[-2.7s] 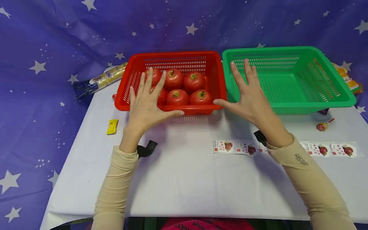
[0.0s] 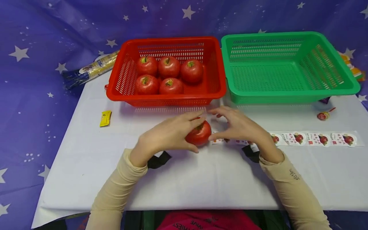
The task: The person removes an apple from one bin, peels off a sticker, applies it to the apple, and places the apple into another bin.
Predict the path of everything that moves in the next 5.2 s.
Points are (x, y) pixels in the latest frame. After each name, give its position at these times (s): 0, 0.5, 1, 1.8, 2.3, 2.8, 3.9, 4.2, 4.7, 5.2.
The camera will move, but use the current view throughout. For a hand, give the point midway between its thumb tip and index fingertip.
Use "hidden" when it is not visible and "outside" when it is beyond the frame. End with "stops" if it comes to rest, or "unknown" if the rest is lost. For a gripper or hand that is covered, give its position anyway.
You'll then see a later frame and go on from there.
strip of apple stickers: (285, 139) (286, 135) (287, 131) (278, 124) (271, 123) (267, 122) (264, 122) (264, 122) (263, 121) (264, 119)
white sticker with apple picture: (221, 140) (221, 140) (226, 135) (230, 129) (229, 119) (224, 124) (225, 123) (224, 125) (224, 124) (226, 126)
white sticker with apple picture: hidden (244, 136) (244, 134) (238, 131) (234, 130) (230, 132) (234, 130) (233, 131) hidden hidden
right hand: (209, 128) (239, 134) (237, 126) (239, 126) (233, 123) (232, 119) (234, 117) (232, 123) (231, 127) (240, 126)

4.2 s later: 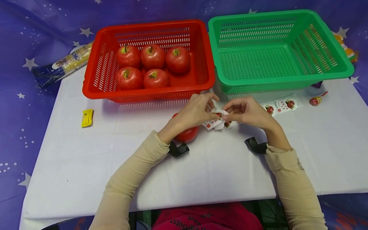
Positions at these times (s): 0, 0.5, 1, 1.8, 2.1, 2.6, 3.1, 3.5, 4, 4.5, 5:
red apple: (186, 131) (186, 131) (186, 131) (186, 131) (186, 131) (186, 131) (186, 131) (186, 131) (186, 131) (175, 135) (202, 129)
strip of apple stickers: (256, 113) (254, 112) (255, 110) (254, 109) (256, 107) (255, 107) (253, 107) (248, 106) (247, 110) (254, 107) (254, 107)
white sticker with apple picture: (214, 119) (214, 118) (216, 121) (214, 120) (215, 118) (229, 114) (229, 109) (223, 113) (248, 106) (256, 120) (221, 114)
white sticker with apple picture: (224, 125) hidden hidden hidden hidden hidden (216, 119) (206, 118) (216, 114) (225, 115) hidden
left hand: (219, 109) (222, 102) (227, 110) (216, 118) (213, 121) (208, 118) (200, 112) (196, 114) (186, 107) (182, 137) (210, 130)
right hand: (223, 116) (221, 120) (231, 120) (221, 116) (223, 116) (237, 115) (227, 110) (222, 116) (247, 106) (248, 113) (222, 113)

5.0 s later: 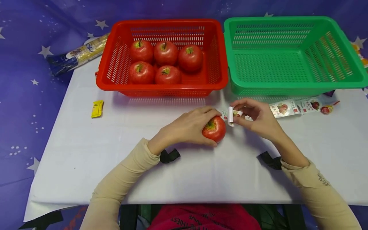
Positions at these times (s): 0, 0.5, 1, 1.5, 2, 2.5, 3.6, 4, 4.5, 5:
red apple: (213, 129) (211, 130) (214, 128) (215, 116) (216, 116) (213, 115) (209, 118) (211, 120) (213, 127) (222, 137)
white sticker with apple picture: (231, 116) (228, 114) (240, 113) (230, 115) (228, 117) (223, 114) (214, 116) (214, 121) (216, 134) (224, 146)
left hand: (219, 131) (219, 116) (220, 129) (221, 107) (220, 111) (216, 110) (211, 107) (212, 109) (235, 88) (244, 64)
right hand: (232, 115) (226, 112) (236, 113) (225, 116) (225, 116) (223, 113) (219, 116) (219, 115) (214, 125) (223, 137)

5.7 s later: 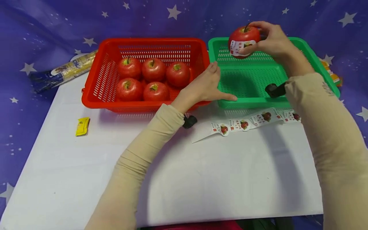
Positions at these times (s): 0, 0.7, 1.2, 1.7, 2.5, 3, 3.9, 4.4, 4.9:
red apple: (244, 42) (227, 67) stops
red apple: (156, 93) (156, 93) (156, 93) (156, 93) (153, 92) (152, 91) (172, 106) (194, 148) (193, 147)
white sticker with apple picture: (243, 48) (227, 74) stops
right hand: (246, 38) (231, 64) (232, 63) (219, 47) (146, 87) (145, 90) (163, 107) (186, 148) (204, 134)

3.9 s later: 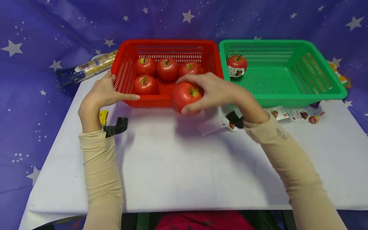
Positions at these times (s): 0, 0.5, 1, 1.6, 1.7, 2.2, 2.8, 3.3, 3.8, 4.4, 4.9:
red apple: (187, 98) (205, 140) (204, 138) (211, 143) stops
white sticker with apple picture: (229, 125) (229, 125) (229, 125) (227, 125) (227, 125) (220, 118) (223, 118) (241, 112) (248, 107) (231, 116) (227, 117)
left hand: (128, 85) (130, 83) (209, 133) (216, 123) (217, 119) (225, 116) (224, 116) (216, 119) (217, 116) (227, 117) (225, 121)
right hand: (179, 99) (198, 139) (215, 127) (225, 125) (225, 125) (224, 125) (229, 121) (247, 109) (255, 105) (230, 118) (232, 115)

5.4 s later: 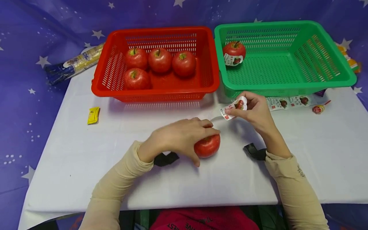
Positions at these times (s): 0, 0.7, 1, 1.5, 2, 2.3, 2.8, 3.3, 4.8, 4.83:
red apple: (206, 142) (205, 127) (204, 128) (204, 126) (204, 126) (204, 127) (202, 128) (200, 129) (204, 131) (204, 131)
white sticker with apple picture: (233, 108) (217, 121) (216, 122) (215, 122) (214, 123) (214, 122) (210, 125) (205, 127) (208, 132) (208, 132)
left hand: (211, 144) (208, 123) (207, 124) (206, 122) (210, 120) (208, 119) (205, 121) (203, 123) (207, 126) (207, 126)
right hand: (231, 109) (218, 123) (216, 125) (215, 125) (213, 126) (213, 126) (214, 126) (216, 127) (212, 128) (212, 128)

